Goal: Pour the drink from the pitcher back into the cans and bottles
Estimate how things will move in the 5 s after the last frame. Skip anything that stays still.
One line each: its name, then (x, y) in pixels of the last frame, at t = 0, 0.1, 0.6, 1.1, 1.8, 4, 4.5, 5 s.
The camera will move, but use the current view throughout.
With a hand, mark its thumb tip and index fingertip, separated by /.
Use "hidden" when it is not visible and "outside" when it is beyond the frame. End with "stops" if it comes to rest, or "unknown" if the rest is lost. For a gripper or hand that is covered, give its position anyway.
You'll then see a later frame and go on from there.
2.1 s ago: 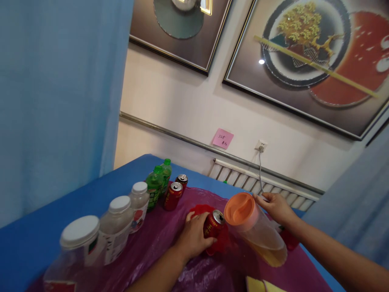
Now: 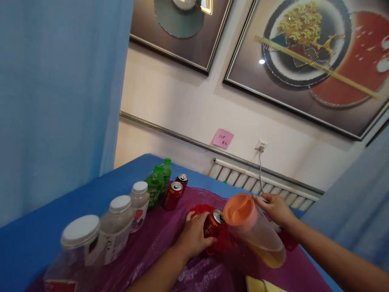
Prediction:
clear pitcher with orange lid: (255, 230) (254, 231) (251, 222) (253, 221) stops
red drink can: (213, 225) (213, 225) (208, 220) (202, 215) (205, 224) (309, 251) stops
left hand: (215, 243)/(212, 216) (215, 243)/(213, 216) (212, 232)/(210, 210) (212, 225)/(208, 204) (219, 233)/(214, 209) (214, 207)/(211, 195) (214, 192)/(206, 182) (189, 194)/(183, 182)
right hand: (253, 197)/(267, 207) (253, 197)/(267, 208) (271, 202)/(274, 216) unknown

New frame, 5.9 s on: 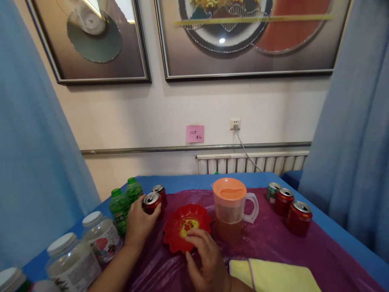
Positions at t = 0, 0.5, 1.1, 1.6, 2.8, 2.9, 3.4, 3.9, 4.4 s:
clear pitcher with orange lid: (230, 209) (230, 209) (230, 209) (230, 209) (230, 212) (228, 213) (228, 217) (218, 217) (218, 216)
red drink can: (153, 206) (197, 228) (189, 230) (188, 230) (181, 222) (181, 222) (181, 224) (181, 227) (181, 228)
left hand: (160, 204)/(150, 195) (198, 233)/(191, 205) (180, 249)/(196, 219) (186, 246)/(195, 216) (187, 231)/(183, 213) (186, 232)/(183, 215) (188, 236)/(184, 214) (189, 240)/(185, 217) (189, 241)/(185, 219)
right hand: (192, 257)/(186, 241) (192, 243)/(207, 217) (190, 256)/(192, 222) (187, 251)/(196, 224) (247, 196)/(252, 209) (243, 193)/(252, 206) (224, 184)/(239, 194) (209, 188)/(226, 193) (207, 188)/(226, 192)

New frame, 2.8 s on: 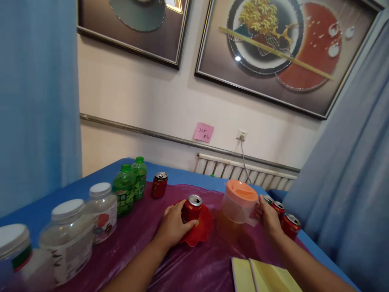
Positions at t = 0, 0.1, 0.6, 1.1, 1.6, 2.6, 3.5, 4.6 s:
red drink can: (191, 210) (192, 210) (193, 212) (193, 214) stops
left hand: (194, 221)/(190, 203) (194, 222)/(191, 205) (195, 226)/(191, 204) (195, 230)/(192, 207) stops
right hand: (260, 196)/(259, 210) (257, 193)/(260, 207) (243, 181)/(255, 193) (231, 181)/(246, 189) (228, 181)/(244, 188) (228, 181)/(243, 186) stops

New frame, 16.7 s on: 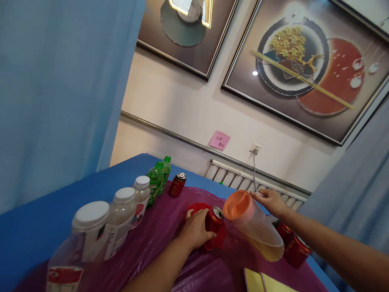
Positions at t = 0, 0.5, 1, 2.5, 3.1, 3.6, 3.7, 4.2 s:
clear pitcher with orange lid: (253, 225) (254, 225) (247, 222) (255, 212) stops
red drink can: (214, 221) (214, 221) (212, 218) (223, 221) (235, 232) (298, 249) (315, 256) (316, 263)
left hand: (215, 238)/(213, 217) (215, 238)/(214, 218) (215, 234)/(212, 213) (221, 231)/(219, 208) (232, 242)/(233, 216) (231, 228)/(228, 213) (230, 223)/(227, 212) (224, 221)/(222, 214)
right hand: (249, 192)/(265, 202) (250, 193)/(266, 202) (254, 194)/(267, 204) (226, 239)/(233, 217) (229, 241)/(234, 219) (295, 248)/(298, 242) (311, 252)/(318, 252) (314, 261)/(320, 262)

